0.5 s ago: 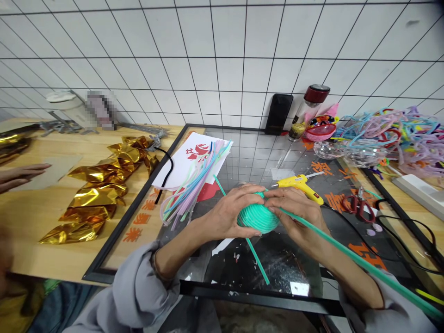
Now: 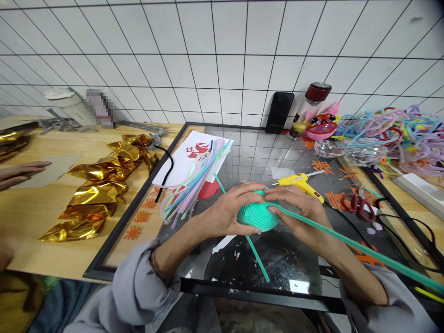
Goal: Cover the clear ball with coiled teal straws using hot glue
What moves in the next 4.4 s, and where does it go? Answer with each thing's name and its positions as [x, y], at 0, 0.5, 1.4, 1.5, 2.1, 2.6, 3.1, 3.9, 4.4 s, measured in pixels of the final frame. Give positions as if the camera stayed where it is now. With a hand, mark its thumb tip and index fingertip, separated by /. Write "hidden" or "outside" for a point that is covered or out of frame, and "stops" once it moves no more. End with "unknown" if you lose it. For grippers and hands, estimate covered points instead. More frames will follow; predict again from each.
ball covered in coiled teal straw: [258, 213] [257, 212] [256, 211] [255, 210] [255, 207] [257, 205] [257, 204] [257, 203] [251, 194]
left hand: [260, 235]/[265, 204] [257, 236]/[262, 207] [252, 232]/[261, 206] [252, 230]/[261, 203] [250, 230]/[261, 199] [258, 230]/[260, 195] [257, 226]/[264, 194] [258, 225]/[262, 190] [254, 214]/[247, 179]
right hand: [268, 207]/[263, 201] [277, 204]/[265, 191] [274, 206]/[261, 195] [273, 210]/[265, 197] [265, 214]/[266, 201] [263, 211]/[267, 200] [266, 201]/[266, 202] [265, 194]/[262, 198] [296, 173]/[297, 167]

